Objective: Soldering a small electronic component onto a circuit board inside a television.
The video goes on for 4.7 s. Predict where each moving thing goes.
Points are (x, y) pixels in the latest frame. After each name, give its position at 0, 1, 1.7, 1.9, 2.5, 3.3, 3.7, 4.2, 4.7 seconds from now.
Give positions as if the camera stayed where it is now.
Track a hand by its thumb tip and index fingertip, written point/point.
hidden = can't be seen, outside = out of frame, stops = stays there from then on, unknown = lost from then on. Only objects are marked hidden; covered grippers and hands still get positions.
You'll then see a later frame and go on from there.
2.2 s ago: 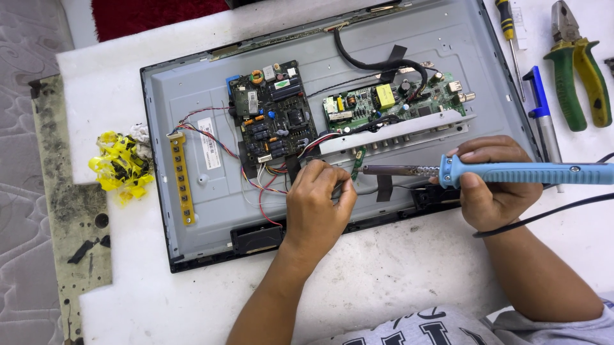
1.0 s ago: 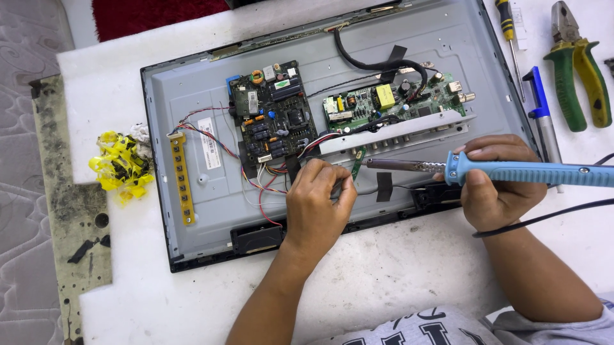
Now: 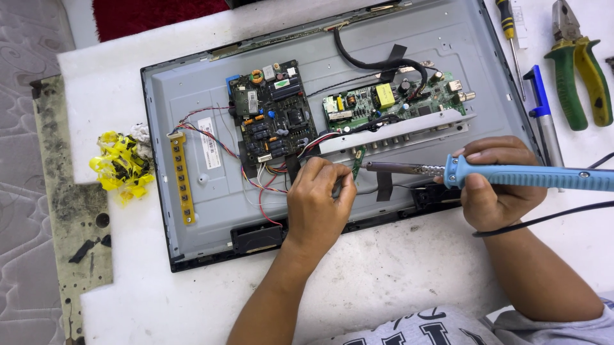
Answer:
right hand: (475, 173)/(474, 164) (469, 170)/(468, 159) (477, 168)/(472, 162) (476, 167)/(474, 158) (474, 173)/(470, 164) (473, 169)/(470, 159) (469, 171)/(471, 160) (467, 171)/(468, 159) (462, 180)/(465, 165)

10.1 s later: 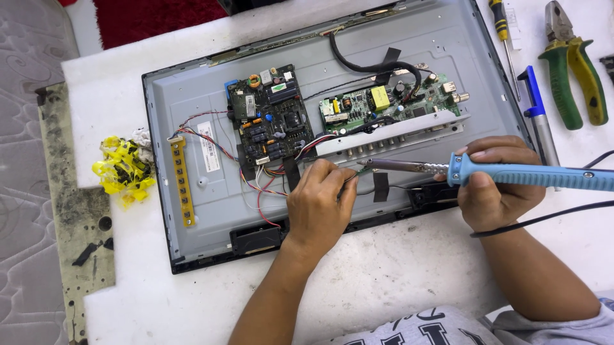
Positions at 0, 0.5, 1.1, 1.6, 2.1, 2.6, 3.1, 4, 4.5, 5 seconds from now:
blue soldering iron: (495, 173) (486, 171) (485, 171) (479, 167) (478, 169) (500, 167) (503, 164) (489, 167) (490, 169) (491, 172)
small green circuit board strip: (363, 172) (357, 169) (357, 166) (351, 165) (350, 167) (352, 164) stops
left hand: (354, 178)/(352, 174) (347, 174)/(344, 175) (344, 172)/(340, 173) (345, 174)/(342, 170) (344, 176)/(342, 169) (338, 178)/(340, 180) (345, 177)/(348, 186) (359, 182)/(353, 178) (361, 179)/(357, 170) (360, 181)/(355, 170)
right hand: (480, 174)/(479, 164) (467, 170)/(465, 161) (465, 170)/(465, 160) (458, 166)/(458, 156) (454, 167)/(459, 156) (484, 166)/(482, 151) (488, 163)/(487, 147) (468, 164)/(467, 155) (471, 166)/(467, 159) (475, 169)/(475, 159)

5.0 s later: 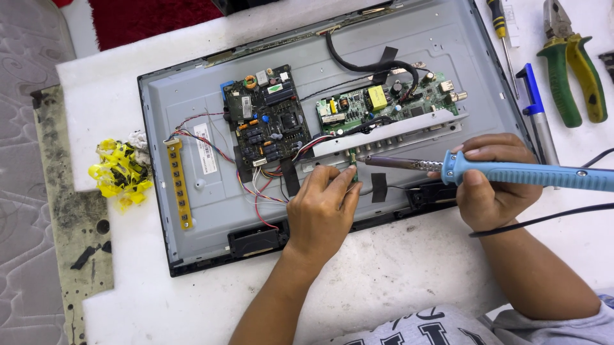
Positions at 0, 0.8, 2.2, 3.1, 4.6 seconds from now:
left hand: (358, 181)/(353, 171) (343, 182)/(342, 174) (344, 180)/(344, 173) (345, 179)/(345, 181) (336, 177)/(339, 182)
right hand: (473, 169)/(473, 158) (469, 172)/(471, 161) (465, 172)/(467, 160) (464, 171)/(467, 161) (459, 179)/(460, 165)

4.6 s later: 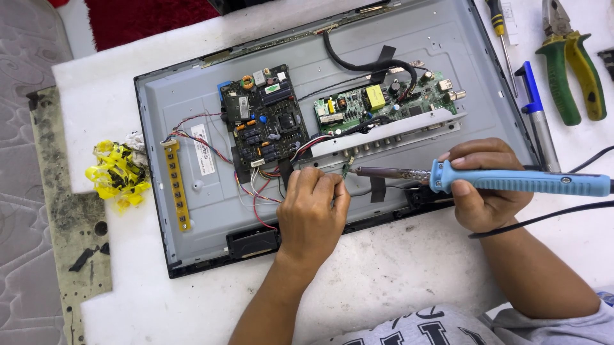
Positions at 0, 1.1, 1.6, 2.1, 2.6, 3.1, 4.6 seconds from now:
blue soldering iron: (478, 179) (465, 184) (463, 182) (465, 179) (463, 180) (472, 178) (469, 179)
left hand: (334, 178)/(336, 182) (330, 177)/(332, 181) (328, 173)/(331, 172) (329, 172)/(330, 172) (330, 167)/(329, 165) (330, 169)/(331, 170) (335, 168)/(336, 169)
right hand: (457, 180)/(458, 166) (442, 186)/(445, 169) (440, 184)/(445, 168) (442, 181)/(447, 166) (441, 181)/(446, 167) (448, 177)/(455, 163) (445, 178)/(453, 164)

